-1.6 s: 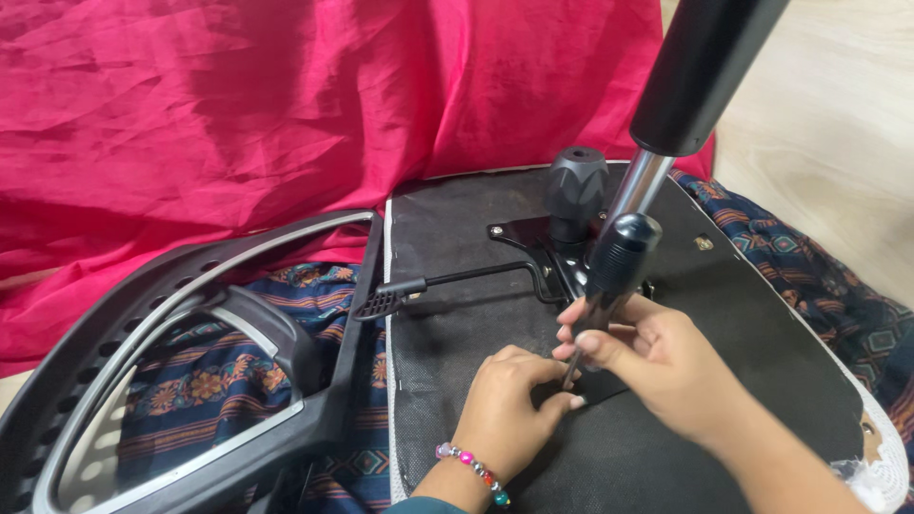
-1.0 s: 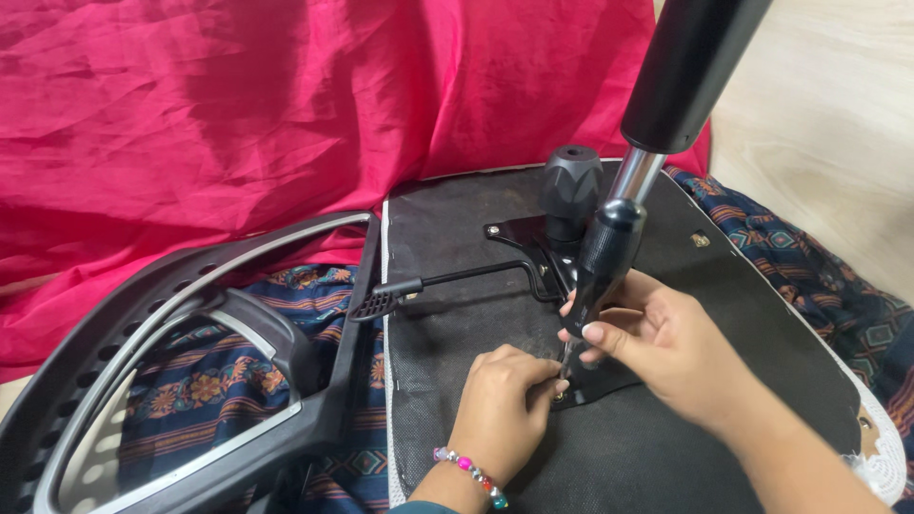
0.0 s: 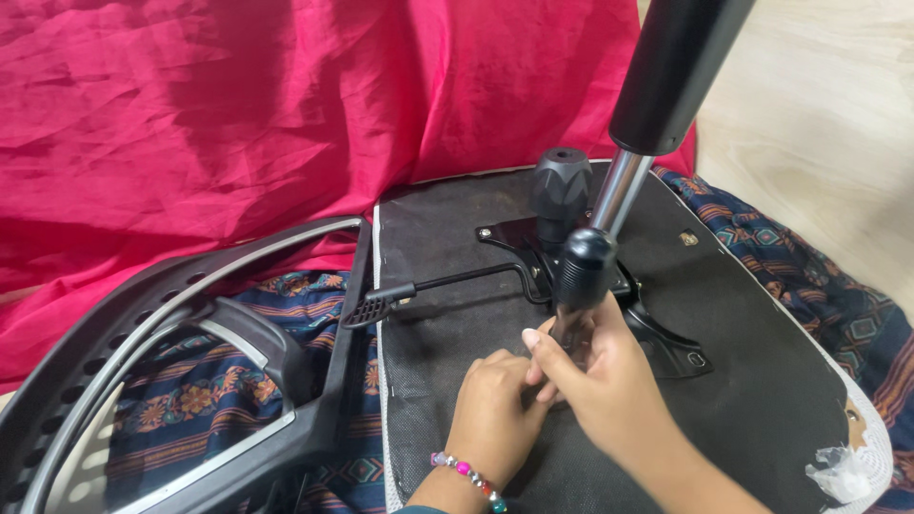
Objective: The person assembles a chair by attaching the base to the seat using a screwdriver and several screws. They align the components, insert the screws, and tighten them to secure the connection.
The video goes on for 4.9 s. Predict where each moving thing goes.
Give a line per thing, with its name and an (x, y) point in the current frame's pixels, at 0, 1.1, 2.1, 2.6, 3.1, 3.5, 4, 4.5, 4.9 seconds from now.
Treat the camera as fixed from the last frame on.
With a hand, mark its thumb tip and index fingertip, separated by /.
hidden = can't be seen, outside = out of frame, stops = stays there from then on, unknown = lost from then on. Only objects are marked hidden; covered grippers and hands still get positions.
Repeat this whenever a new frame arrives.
black-handled screwdriver: (578, 296) (599, 294) (598, 298) (682, 291) (853, 279) (814, 275) (744, 313) (684, 268) (655, 262)
left hand: (552, 390)/(544, 390) (566, 396)/(555, 381) (560, 406)/(550, 372) (566, 404)/(564, 366) (614, 342)/(617, 327) (663, 378)/(671, 339) stops
right hand: (539, 341)/(549, 317) (570, 336)/(579, 302) (594, 321)/(552, 314) (643, 315)/(637, 306) (803, 281)/(785, 284) (776, 287)/(764, 285) (709, 324)/(721, 328) (657, 290)/(660, 287) (637, 283)/(643, 280)

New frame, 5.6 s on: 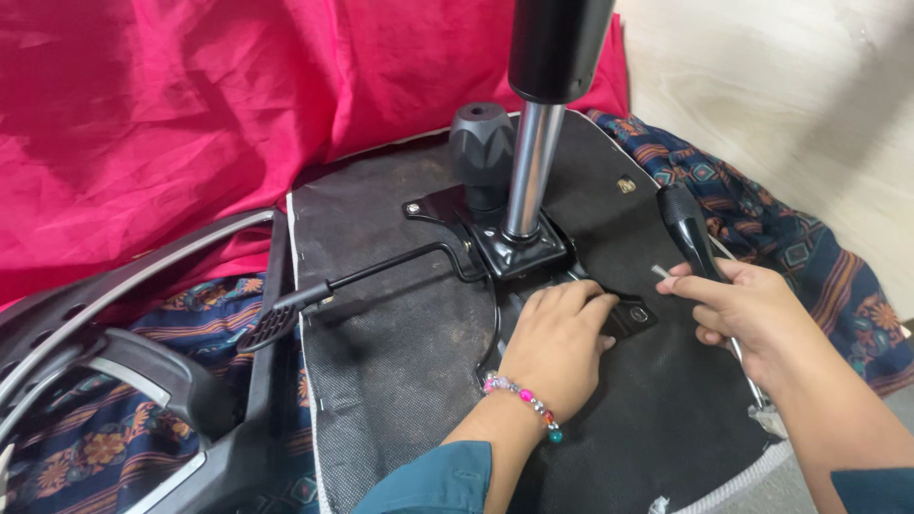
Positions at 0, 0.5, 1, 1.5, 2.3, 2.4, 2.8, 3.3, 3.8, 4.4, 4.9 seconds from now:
black-handled screwdriver: (703, 264) (685, 288) (679, 293) (669, 293) (676, 297) (677, 294) (680, 289) (674, 290) (675, 290) (667, 291) (719, 265)
small silver screw: (661, 271) (644, 311) stops
left hand: (609, 343)/(617, 305) (606, 341)/(605, 302) (611, 345)/(608, 301) (619, 343)/(572, 283) (610, 350)/(573, 291) (611, 348)/(573, 290) (611, 347)/(571, 292) (612, 346)/(573, 295) (613, 346)/(575, 287) (648, 342)/(638, 313) (646, 319)/(642, 307)
right hand: (666, 287)/(672, 282) (657, 307)/(654, 300) (647, 315)/(647, 302) (643, 317)/(646, 309) (647, 314)/(648, 314) (651, 309)/(649, 310) (657, 305)/(652, 306) (649, 307)/(648, 311) (644, 307)/(647, 310) (641, 314)/(647, 316) (721, 254)/(695, 271)

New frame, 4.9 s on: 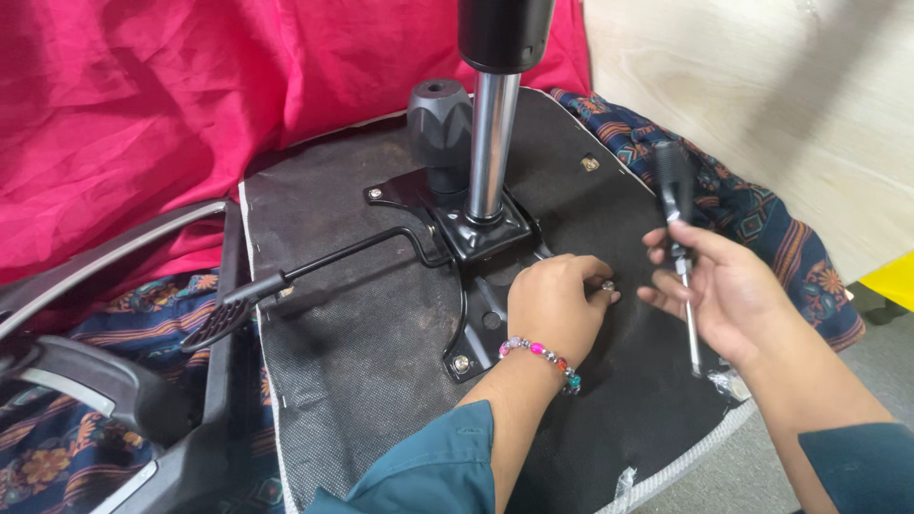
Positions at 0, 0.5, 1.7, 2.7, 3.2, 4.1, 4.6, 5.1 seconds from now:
black-handled screwdriver: (678, 236) (763, 184) (688, 177) (672, 188) (676, 194) (679, 189) (688, 189) (678, 200)
small silver screw: (607, 287) (610, 288) hidden hidden hidden (626, 290) stops
left hand: (612, 293)/(607, 281) (616, 296)/(608, 285) (613, 290)/(614, 287) (626, 298)/(617, 291) (634, 302)/(618, 287) (627, 300)/(619, 290) (627, 299)/(616, 290) (635, 306)/(618, 294)
right hand: (680, 224)/(656, 243) (731, 189)/(705, 196) (671, 193)/(649, 186) (666, 205)/(644, 197) (662, 216)/(639, 186) (668, 217)/(647, 204) (686, 203)/(641, 201) (644, 223)/(640, 212)

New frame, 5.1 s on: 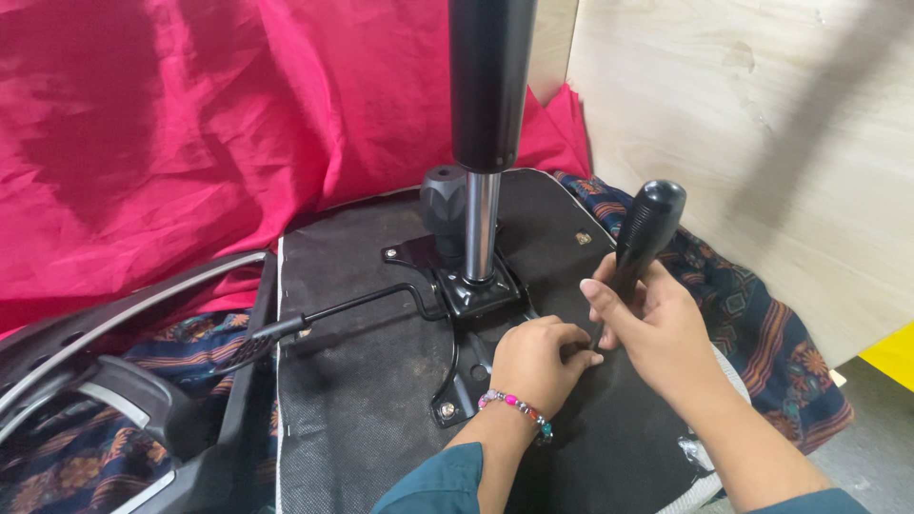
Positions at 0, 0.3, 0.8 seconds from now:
right hand: (599, 287)/(599, 277) (624, 278)/(606, 274) (629, 275)/(599, 265)

